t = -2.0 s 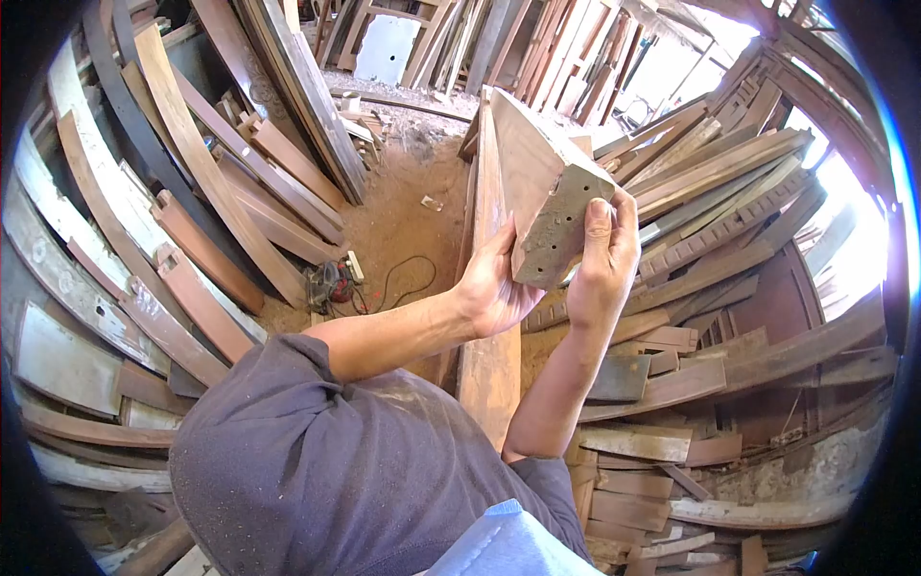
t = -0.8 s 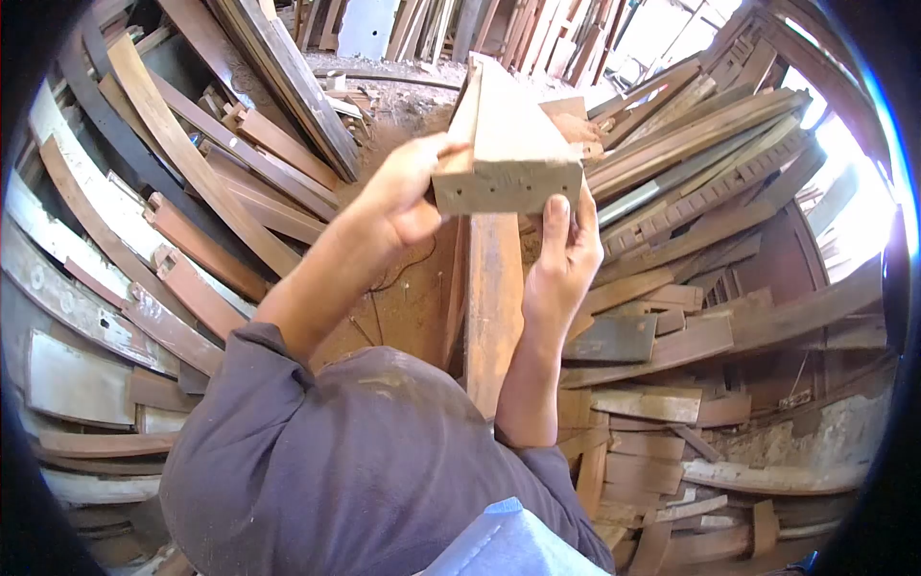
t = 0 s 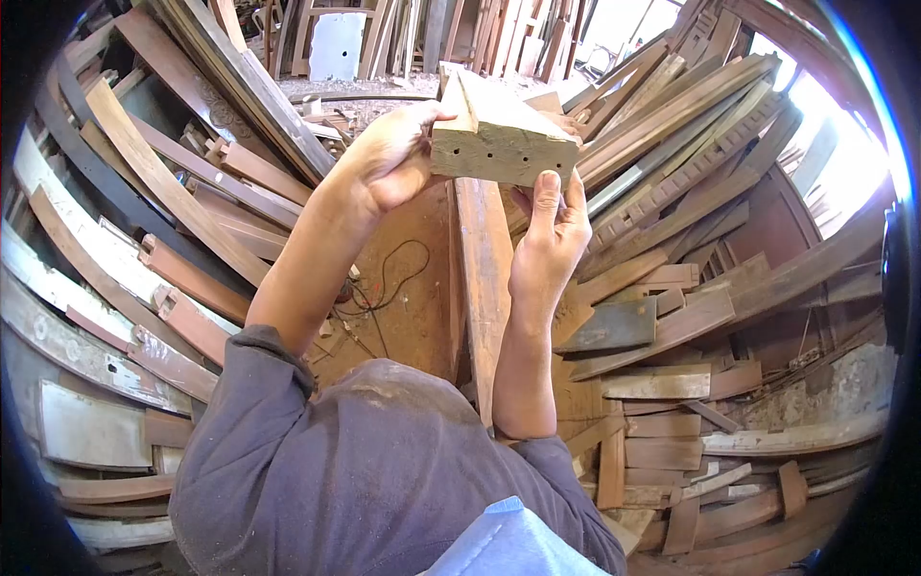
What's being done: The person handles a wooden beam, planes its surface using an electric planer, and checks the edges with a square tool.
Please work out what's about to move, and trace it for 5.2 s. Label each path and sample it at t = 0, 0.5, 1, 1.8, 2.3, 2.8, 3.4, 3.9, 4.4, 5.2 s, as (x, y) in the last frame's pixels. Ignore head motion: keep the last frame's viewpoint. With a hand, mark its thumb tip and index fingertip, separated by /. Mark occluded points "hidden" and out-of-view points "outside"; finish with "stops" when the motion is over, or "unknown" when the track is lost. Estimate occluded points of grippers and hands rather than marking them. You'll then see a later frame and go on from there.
long wooden beam: (497, 115) (500, 114) (507, 115) (511, 122) (509, 143) (481, 229) (482, 217) (494, 259) stops
teal electric planer: hidden hidden hidden (503, 430) (503, 430) (503, 430) (503, 430) (513, 399) (512, 404) (503, 327)
black power cord: hidden hidden hidden hidden hidden (402, 383) (402, 383) (402, 383) (428, 446) (452, 442)
left hand: (446, 105)/(471, 113) (460, 103)/(488, 112) (465, 110)/(497, 117) (468, 124)/(504, 115) (471, 144)/(509, 138) (447, 348)/(438, 329) (286, 399)/(276, 388) (377, 307)/(378, 296) (412, 398)/(438, 391) (415, 402)/(419, 395)
right hand: (548, 172)/(556, 150) (565, 171)/(565, 151) (576, 177)/(570, 157) (594, 178)/(579, 163) (604, 210)/(585, 191) (490, 365)/(513, 341) (497, 371)/(525, 345) (515, 392)/(553, 382) (533, 410)/(531, 416) (519, 352)/(531, 342)

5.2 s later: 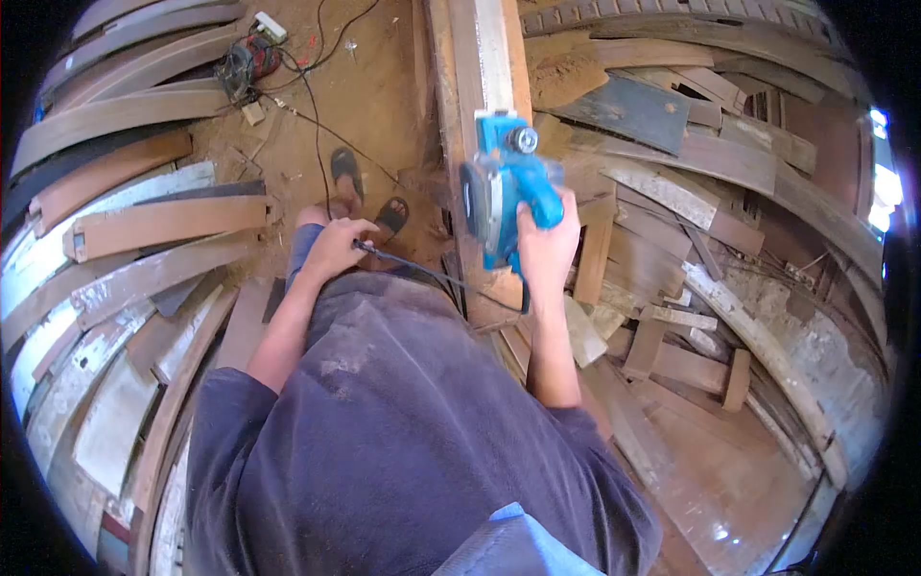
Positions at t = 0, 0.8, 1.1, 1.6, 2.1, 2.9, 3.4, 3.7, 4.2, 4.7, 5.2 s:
teal electric planer: (507, 192) (528, 248) (538, 256) (531, 181) outside (530, 214) (524, 204) (516, 130) outside (486, 39) (506, 192)
black power cord: (424, 271) (519, 309) (519, 309) (519, 309) (418, 114) (428, 127) (428, 127) (428, 127) (415, 63) (414, 155) (415, 238)
left hand: (369, 245)/(373, 231) (503, 217)/(531, 178) (527, 223)/(550, 199) (512, 158)/(506, 128) (341, 67)/(334, 51) (519, 210)/(552, 178) (529, 193)/(544, 162) (520, 132)/(515, 91) (354, 30)/(349, 16) unknown
right hand: (524, 206)/(546, 186) (538, 261)/(554, 234) (538, 266)/(553, 235) (533, 214)/(551, 183) outside (536, 254)/(554, 226) (531, 250)/(548, 220) (533, 184)/(549, 158) outside unknown

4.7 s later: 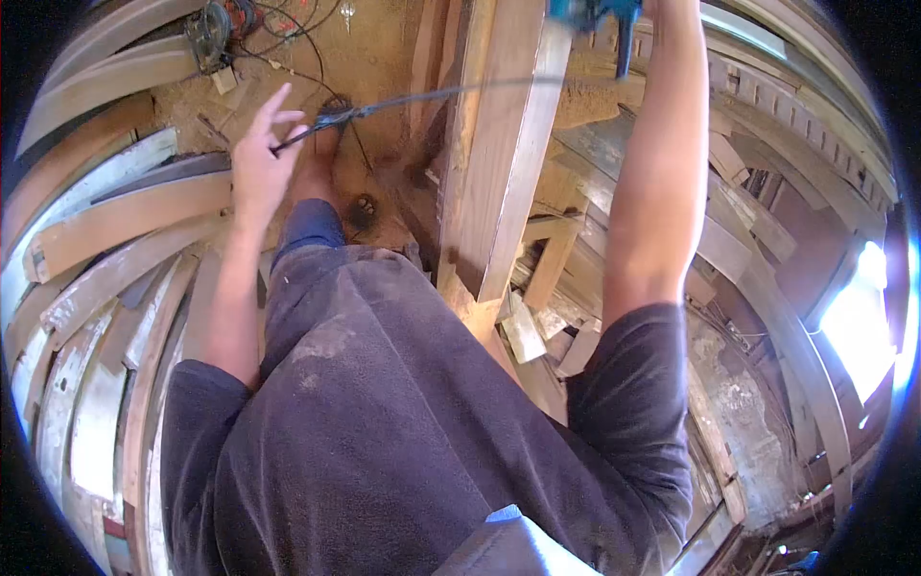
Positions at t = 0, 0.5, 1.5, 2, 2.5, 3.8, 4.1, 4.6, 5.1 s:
teal electric planer: (543, 197) (503, 313) (546, 179) (522, 249) (650, 60) outside outside (524, 265) outside
black power cord: (417, 260) (402, 317) (381, 250) (394, 299) (384, 154) (402, 44) (384, 50) (393, 250) (410, 152)

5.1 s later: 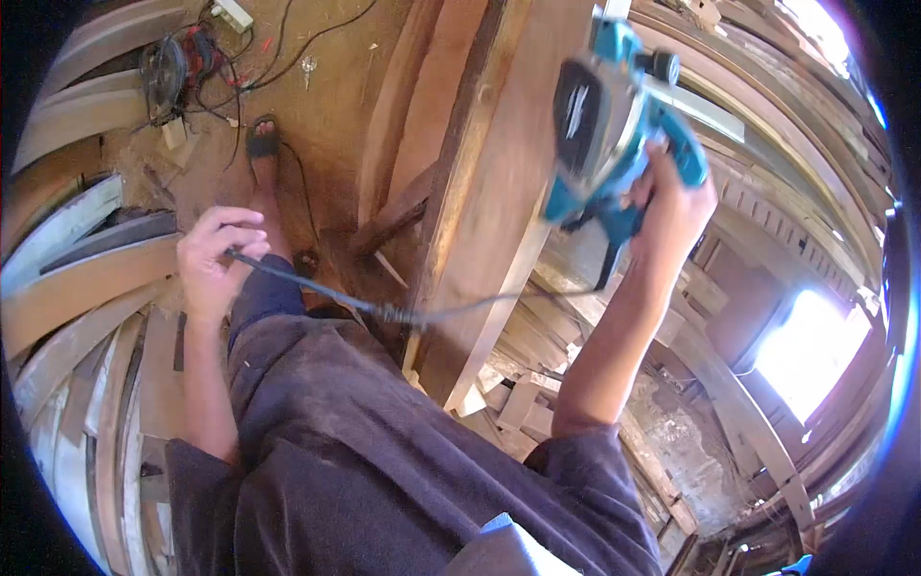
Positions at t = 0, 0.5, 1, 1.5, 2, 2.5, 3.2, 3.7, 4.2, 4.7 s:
teal electric planer: (619, 130) outside (540, 289) outside outside (626, 148) hidden hidden hidden hidden
black power cord: (391, 312) (429, 64) (368, 335) (436, 69) outside (422, 58) hidden hidden hidden hidden
left hand: (265, 247)/(258, 236) (244, 114)/(250, 99) (262, 191)/(252, 186) (306, 15)/(302, 17) outside outside unknown
right hand: (651, 141)/(654, 149) outside (560, 322)/(574, 318) outside outside (642, 188)/(655, 181) unknown

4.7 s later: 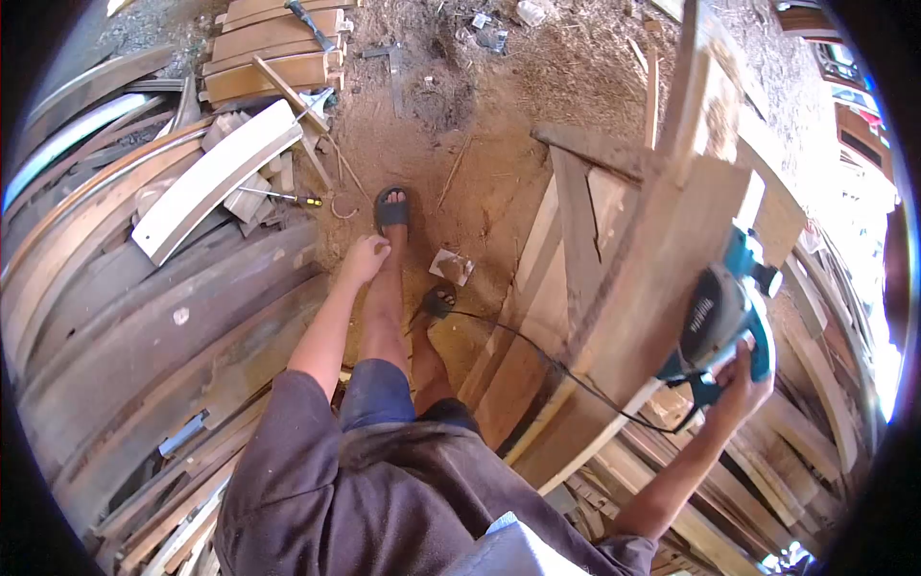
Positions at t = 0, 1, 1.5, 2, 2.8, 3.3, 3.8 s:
teal electric planer: (724, 317) (767, 261) (664, 393) (747, 238) (557, 498) (637, 456) (602, 482)
metal try square: hidden hidden (348, 201) (324, 220) (654, 375) (594, 360) (440, 435)
left hand: (387, 248)/(386, 242) (373, 89)/(369, 71) (342, 211)/(337, 206) (320, 258)/(312, 259) (620, 374)/(628, 370) (588, 369)/(589, 362) (420, 453)/(418, 445)
right hand: (742, 338)/(744, 339) (786, 264)/(785, 272) (668, 423)/(682, 414) (786, 220)/(789, 214) (543, 520)/(567, 511) (641, 463)/(659, 452) (633, 481)/(634, 471)

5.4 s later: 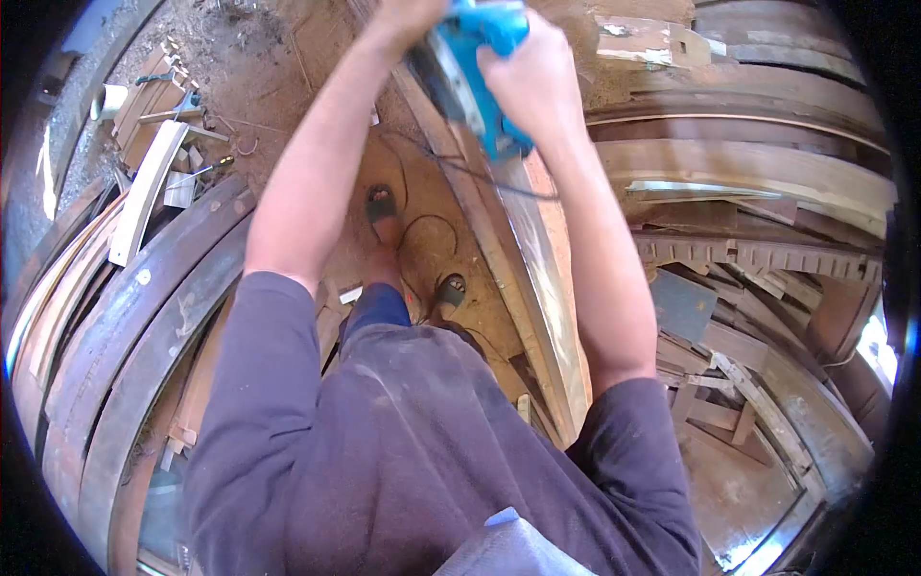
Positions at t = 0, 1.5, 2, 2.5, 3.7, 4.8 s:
teal electric planer: (475, 72) hidden (585, 398) (578, 373) (586, 412) (612, 368)
metal try square: hidden hidden (523, 299) (545, 302) (407, 374) (491, 352)

